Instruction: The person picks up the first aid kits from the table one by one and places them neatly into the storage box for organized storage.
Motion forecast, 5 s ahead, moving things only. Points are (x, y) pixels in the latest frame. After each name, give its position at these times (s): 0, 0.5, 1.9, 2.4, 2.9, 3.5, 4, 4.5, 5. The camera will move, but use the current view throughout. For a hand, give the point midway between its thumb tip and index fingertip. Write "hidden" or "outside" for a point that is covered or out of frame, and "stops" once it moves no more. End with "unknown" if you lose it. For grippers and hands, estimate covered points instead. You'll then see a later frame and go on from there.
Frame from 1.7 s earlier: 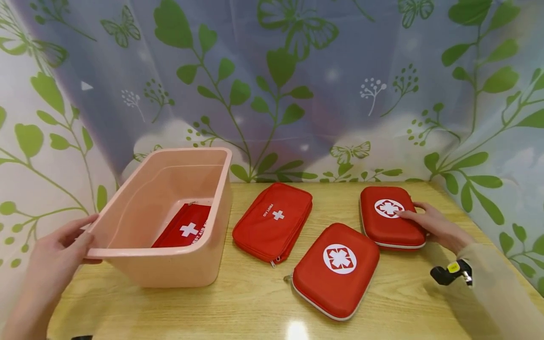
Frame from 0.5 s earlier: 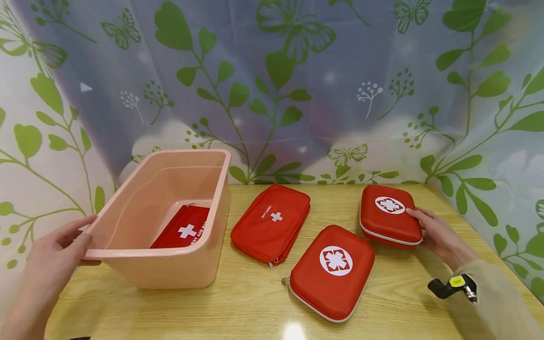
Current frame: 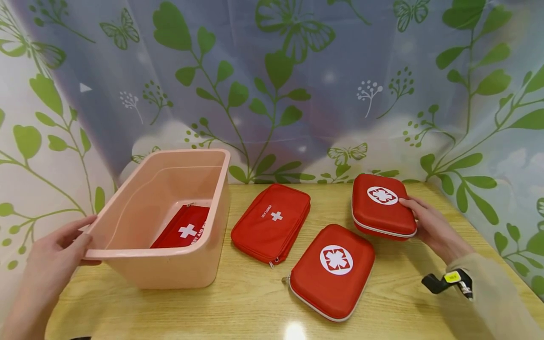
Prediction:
red hard-shell first aid case: (383, 206) (376, 198) (348, 185) (339, 183) (331, 181) (321, 181) (313, 177) (307, 176) (297, 174)
right hand: (396, 195) (391, 188) (366, 172) (358, 169) (350, 167) (340, 166) (333, 163) (327, 161) (319, 160)

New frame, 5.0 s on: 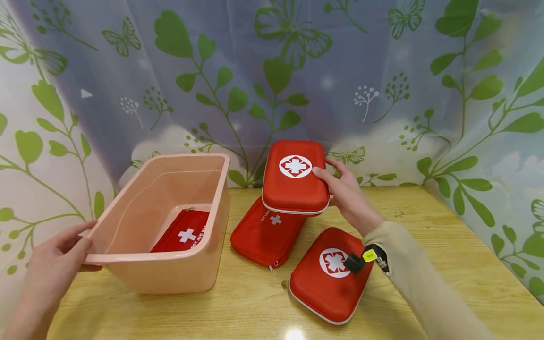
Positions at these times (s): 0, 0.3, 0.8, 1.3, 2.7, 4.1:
red hard-shell first aid case: (296, 178) (289, 176) (276, 173) (264, 173) (226, 173) (186, 185)
right hand: (317, 163) (310, 162) (299, 160) (287, 158) (254, 157) (208, 161)

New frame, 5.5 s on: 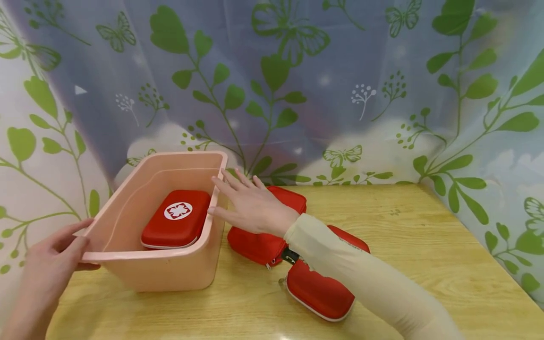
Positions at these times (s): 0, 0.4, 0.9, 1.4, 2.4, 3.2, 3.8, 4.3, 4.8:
red hard-shell first aid case: (324, 280) (324, 280) (324, 280) (324, 280) (324, 280) (324, 280) (330, 273) (335, 268) (341, 266)
right hand: (214, 191) (234, 190) (262, 189) (286, 194) (312, 212) (321, 238) stops

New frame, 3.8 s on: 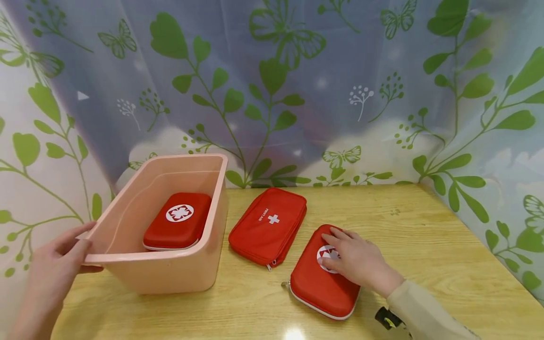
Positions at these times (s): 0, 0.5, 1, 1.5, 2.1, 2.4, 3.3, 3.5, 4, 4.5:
red hard-shell first aid case: (328, 271) (332, 266) (338, 264) (338, 264) (335, 262) (334, 262) (331, 254) (330, 246) (325, 231) (322, 218)
right hand: (319, 243) (319, 241) (320, 242) (334, 235) (338, 233) (342, 231) (345, 224) (344, 218) (341, 205) (339, 193)

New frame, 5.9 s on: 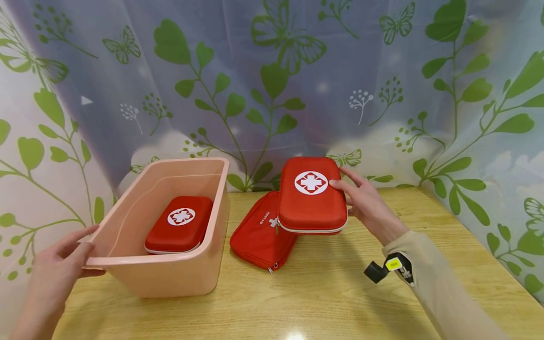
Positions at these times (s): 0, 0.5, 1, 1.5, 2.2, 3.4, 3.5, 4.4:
red hard-shell first aid case: (312, 195) (306, 190) (299, 185) (291, 181) (277, 175) (254, 176) (251, 176) (237, 178)
right hand: (332, 173) (327, 169) (321, 165) (314, 162) (303, 155) (281, 157) (279, 157) (266, 158)

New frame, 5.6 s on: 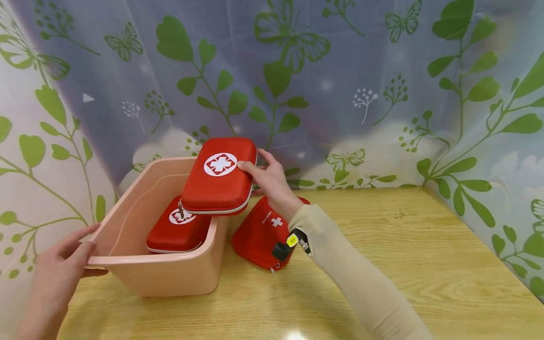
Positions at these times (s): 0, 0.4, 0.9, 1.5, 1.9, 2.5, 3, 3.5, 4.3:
red hard-shell first aid case: (219, 176) (213, 179) (201, 180) (186, 185) (177, 191) (183, 216) (188, 210) stops
right hand: (250, 156) (244, 156) (232, 156) (213, 158) (201, 161) (198, 177) (209, 187) (232, 189) (265, 198)

